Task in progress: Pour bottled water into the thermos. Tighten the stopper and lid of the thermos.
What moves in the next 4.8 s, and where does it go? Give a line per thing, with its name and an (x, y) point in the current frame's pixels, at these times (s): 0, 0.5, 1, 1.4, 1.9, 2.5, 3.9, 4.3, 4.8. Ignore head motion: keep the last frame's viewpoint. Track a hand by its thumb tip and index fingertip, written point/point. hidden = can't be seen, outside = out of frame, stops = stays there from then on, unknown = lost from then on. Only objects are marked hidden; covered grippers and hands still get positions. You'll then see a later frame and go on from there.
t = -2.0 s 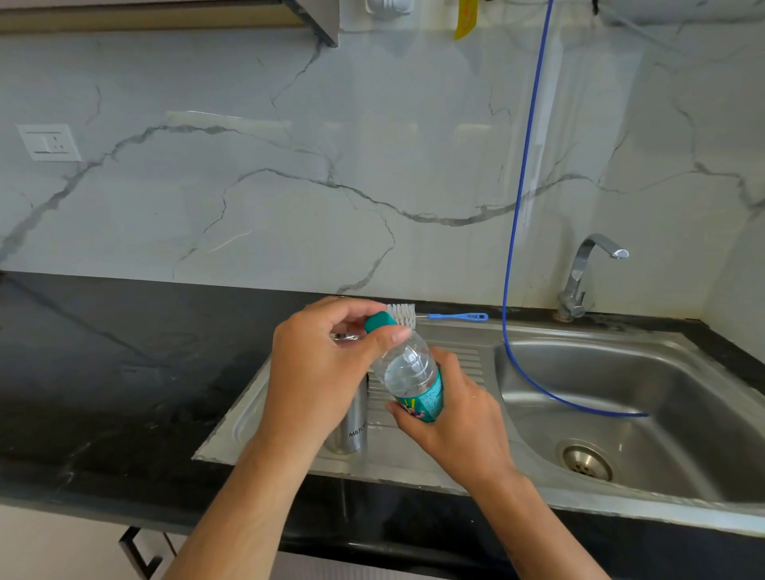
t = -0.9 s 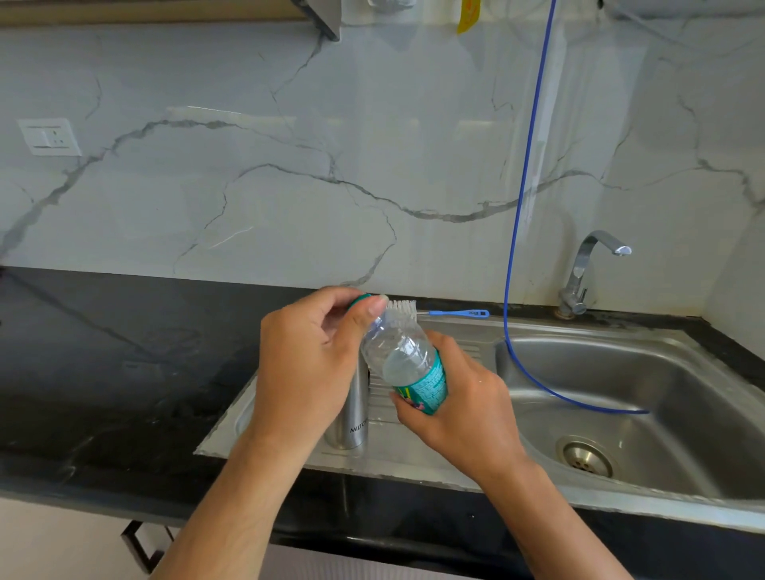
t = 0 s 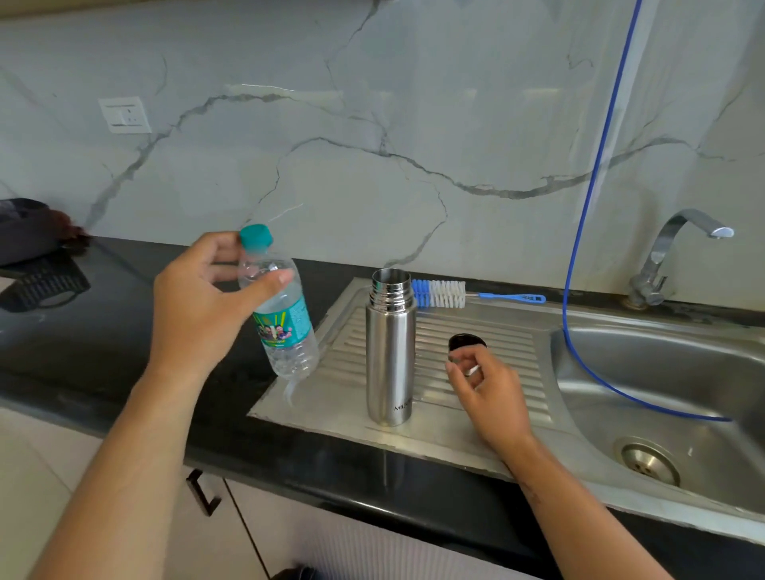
clear plastic water bottle with teal label: (279, 311) (261, 307) stops
teal bottle cap: (256, 237) (246, 251) stops
black thermos stopper: hidden hidden hidden hidden hidden (434, 307) (378, 276) stops
left hand: (284, 271)/(255, 240) (270, 272)/(243, 256) (274, 275)/(234, 255) (380, 337)/(363, 297) (407, 381)/(382, 336) (407, 380)/(383, 334) (410, 385)/(384, 336) stops
right hand: (449, 363)/(452, 356) (453, 372)/(452, 368) (452, 372)/(451, 366) (451, 374)/(452, 364) (400, 362)/(397, 341) (421, 307)/(432, 294) (346, 285)/(397, 282) (360, 282)/(405, 284) (355, 275)/(406, 277)

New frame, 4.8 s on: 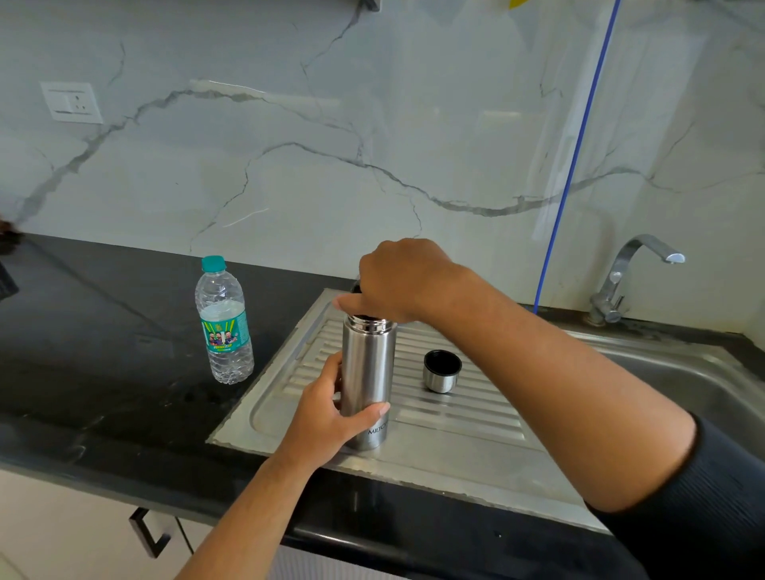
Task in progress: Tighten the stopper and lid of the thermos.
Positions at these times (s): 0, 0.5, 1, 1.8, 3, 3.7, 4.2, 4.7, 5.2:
black thermos stopper: (357, 291) (356, 291) (352, 297) (355, 295) hidden (371, 303) (371, 303) hidden hidden
steel thermos cup lid: (441, 371) (441, 371) (441, 371) (441, 371) (441, 371) (434, 371) (402, 246) (368, 298) (364, 300)
right hand: (335, 292)/(389, 296) (328, 299)/(385, 296) (328, 288)/(385, 293) (330, 292)/(385, 293) (350, 279)/(382, 305) (423, 385)/(425, 351) (395, 230)/(431, 231) (359, 303)/(391, 275) (346, 319)/(351, 280)

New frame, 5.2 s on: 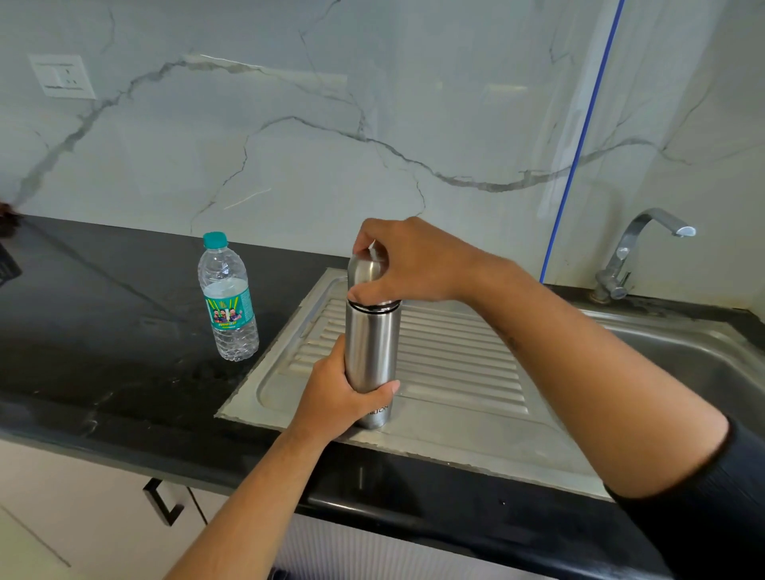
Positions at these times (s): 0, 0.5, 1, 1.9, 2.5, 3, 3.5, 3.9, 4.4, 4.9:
stainless steel thermos: (372, 349) (373, 348) (372, 349) (372, 349) (372, 349) (371, 352) (372, 354) (372, 358) (414, 304) (413, 308)
steel thermos cup lid: (368, 274) (374, 287) (374, 296) (373, 296) (370, 278) (368, 274) (372, 274) (376, 280) (424, 235) (420, 238)
left hand: (397, 388)/(371, 341) (397, 388)/(371, 341) (397, 388)/(371, 342) (398, 389)/(372, 343) (396, 389)/(372, 343) (399, 387)/(369, 347) (403, 391)/(369, 345) (393, 400)/(364, 355) (426, 334)/(406, 304) (425, 335)/(405, 305)
right hand: (351, 292)/(355, 254) (344, 296)/(362, 279) (337, 293)/(370, 286) (326, 272)/(387, 282) (348, 300)/(371, 285) (343, 286)/(346, 269) (338, 280)/(365, 247) (358, 334)/(382, 291) (405, 272)/(422, 252) (404, 275)/(422, 253)

